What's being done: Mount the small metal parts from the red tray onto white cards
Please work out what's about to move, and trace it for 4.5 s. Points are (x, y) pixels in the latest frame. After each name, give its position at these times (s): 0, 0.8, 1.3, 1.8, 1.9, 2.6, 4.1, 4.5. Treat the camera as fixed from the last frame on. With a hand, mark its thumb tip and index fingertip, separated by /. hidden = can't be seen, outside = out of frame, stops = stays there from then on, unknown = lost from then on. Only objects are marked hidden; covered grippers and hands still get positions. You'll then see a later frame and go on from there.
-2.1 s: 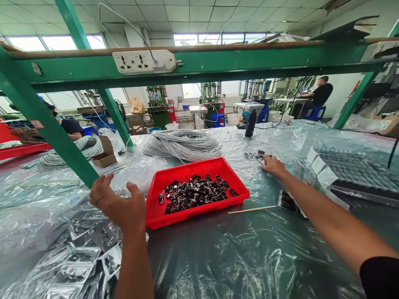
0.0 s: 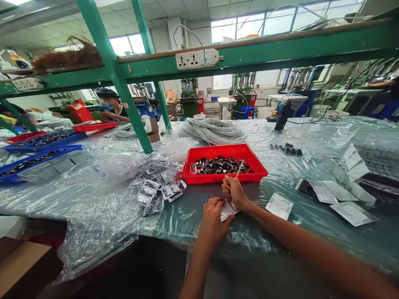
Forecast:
thin wooden stick: (238, 174) (234, 177) (245, 182) (226, 183) (230, 186) (240, 200) stops
white-backed blister pack: (228, 210) (226, 212) (229, 210) (229, 209) (221, 214) (214, 176) (214, 157) (210, 156)
left hand: (231, 215)/(227, 204) (234, 217)/(224, 206) (235, 217)/(221, 205) (225, 220)/(219, 211) (225, 219)/(220, 211) (210, 180)/(205, 174) (209, 155)/(207, 152) (214, 153)/(212, 153)
right hand: (224, 174)/(231, 188) (217, 179)/(226, 191) (225, 184)/(236, 197) (212, 184)/(220, 197) (213, 190)/(222, 204) (236, 185)/(229, 179) (218, 161)/(215, 153) (216, 161)/(209, 155)

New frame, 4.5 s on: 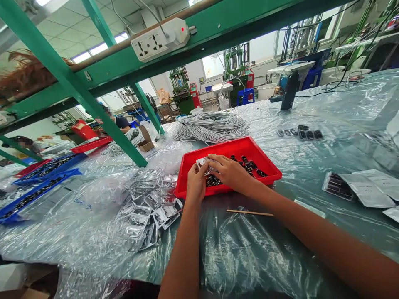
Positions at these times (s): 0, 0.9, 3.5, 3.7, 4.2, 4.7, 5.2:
thin wooden stick: (251, 213) (251, 213) (251, 213) (261, 209) (304, 195) (252, 182) (250, 188)
white-backed blister pack: (205, 164) (205, 166) (191, 228) (192, 225) stops
white-backed blister pack: (310, 210) (310, 210) (310, 210) (310, 210) (266, 220) (248, 219) (247, 222)
left hand: (207, 161)/(206, 161) (209, 163)/(203, 163) (202, 242)/(199, 228) (265, 235)/(253, 217) (262, 235)/(252, 208) (252, 231)/(242, 211) (257, 231)/(241, 215)
right hand: (213, 169)/(203, 162) (213, 169)/(208, 166) (263, 216)/(263, 225) (313, 185)/(308, 184) (285, 183)/(288, 205) (234, 182)/(240, 200) (231, 184)/(242, 205)

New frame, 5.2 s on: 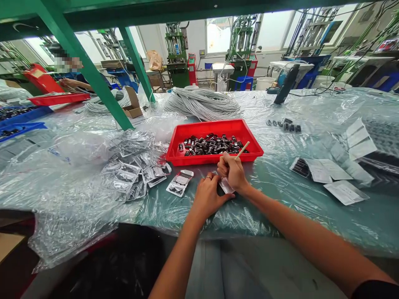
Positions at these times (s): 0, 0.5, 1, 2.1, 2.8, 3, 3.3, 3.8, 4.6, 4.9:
thin wooden stick: (236, 158) (246, 154) (251, 152) (254, 149) (252, 157) (257, 154) (247, 175) (251, 174) stops
white-backed blister pack: (226, 186) (229, 184) (234, 182) (239, 180) (236, 183) (235, 178) (227, 166) (211, 125) (207, 127) (208, 133)
left hand: (233, 195)/(221, 182) (230, 193)/(220, 182) (235, 189)/(227, 175) (240, 187)/(230, 174) (237, 187)/(230, 177) (236, 187)/(227, 173) (217, 160)/(212, 159) (208, 123)/(206, 123) (205, 129)/(201, 125) (208, 130)/(206, 128)
right hand: (221, 150)/(226, 170) (230, 150)/(240, 167) (237, 141)/(242, 159) (241, 142)/(247, 155) (233, 157)/(244, 169) (245, 154)/(254, 165) (254, 176)/(252, 177) (204, 128)/(203, 125) (205, 135)/(202, 130) (207, 134)/(206, 139)

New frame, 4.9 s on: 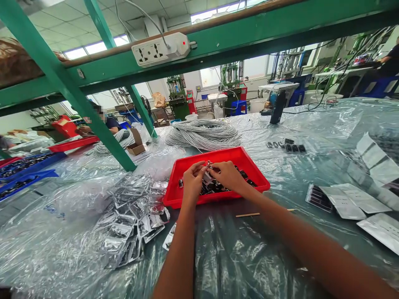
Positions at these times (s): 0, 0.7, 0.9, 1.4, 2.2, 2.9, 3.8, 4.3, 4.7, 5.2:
thin wooden stick: (266, 213) (266, 213) (266, 213) (266, 213) (266, 213) (259, 216) (249, 200) (251, 203) (249, 206) (253, 201)
white-backed blister pack: (208, 173) (204, 164) (205, 163) hidden hidden hidden hidden hidden hidden hidden
white-backed blister pack: hidden hidden hidden hidden hidden (225, 228) (239, 233) (240, 239) (239, 241) (243, 239)
left hand: (209, 167)/(206, 162) (202, 165)/(200, 158) (206, 167)/(204, 159) (147, 173)/(142, 165) (191, 165)/(193, 159) (232, 241)/(225, 219) (250, 238)/(234, 225) (248, 250)/(232, 233) (250, 251)/(234, 233) (251, 252)/(231, 229)
right hand: (208, 169)/(208, 173) (207, 172)/(203, 165) (205, 171)/(207, 173) (227, 151)/(222, 150) unknown

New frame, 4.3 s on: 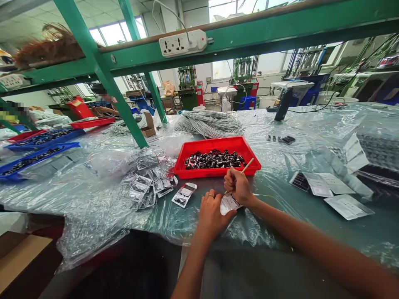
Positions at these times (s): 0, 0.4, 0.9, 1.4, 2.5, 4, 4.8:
thin wooden stick: (241, 174) (239, 175) (242, 172) (235, 180) (240, 192) stops
white-backed blister pack: (229, 203) (228, 204) (232, 203) (227, 207) (216, 151) (208, 147) (207, 149)
left hand: (234, 211)/(224, 200) (236, 211)/(225, 199) (236, 211)/(223, 197) (233, 215)/(223, 202) (211, 149)/(209, 149) (204, 144)/(203, 146) (210, 149)/(206, 146)
right hand: (230, 165)/(234, 181) (226, 168)/(232, 184) (226, 171)/(237, 185) (224, 171)/(229, 188) (227, 157)/(221, 156) (208, 153)/(207, 145) (208, 155)/(206, 145)

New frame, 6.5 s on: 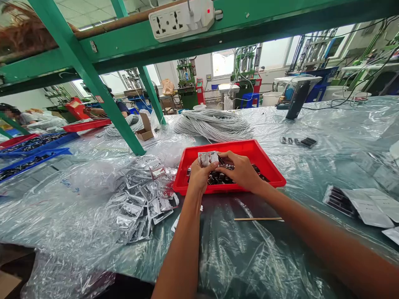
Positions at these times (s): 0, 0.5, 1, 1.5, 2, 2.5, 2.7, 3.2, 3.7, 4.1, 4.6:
thin wooden stick: (259, 219) (259, 219) (259, 219) (259, 219) (259, 219) (259, 219) (259, 219) (318, 197) (261, 202) (259, 214) (271, 200)
white-backed blister pack: (177, 223) (177, 223) (177, 223) (177, 223) (177, 223) (175, 203) (177, 221) (181, 221) stops
white-backed blister pack: (209, 159) (186, 152) (181, 141) (174, 150) (154, 202) (127, 268) stops
white-backed blister pack: hidden hidden hidden (315, 173) (259, 252) (259, 243) (259, 243) (259, 243) (250, 241) (244, 243) (255, 239)
white-backed blister pack: hidden hidden hidden (316, 170) (244, 241) (289, 222) (286, 223) (297, 231) stops
left hand: (220, 162)/(214, 156) (188, 152)/(183, 151) (182, 152)/(176, 151) (183, 149)/(174, 147) (168, 220)/(150, 205) (171, 212)/(175, 199) (208, 226)/(206, 211) (256, 255)/(238, 227) (252, 248)/(241, 229) (251, 247)/(242, 231) (260, 241)/(247, 225)
right hand: (216, 168)/(216, 157) (241, 153)/(238, 150) unknown

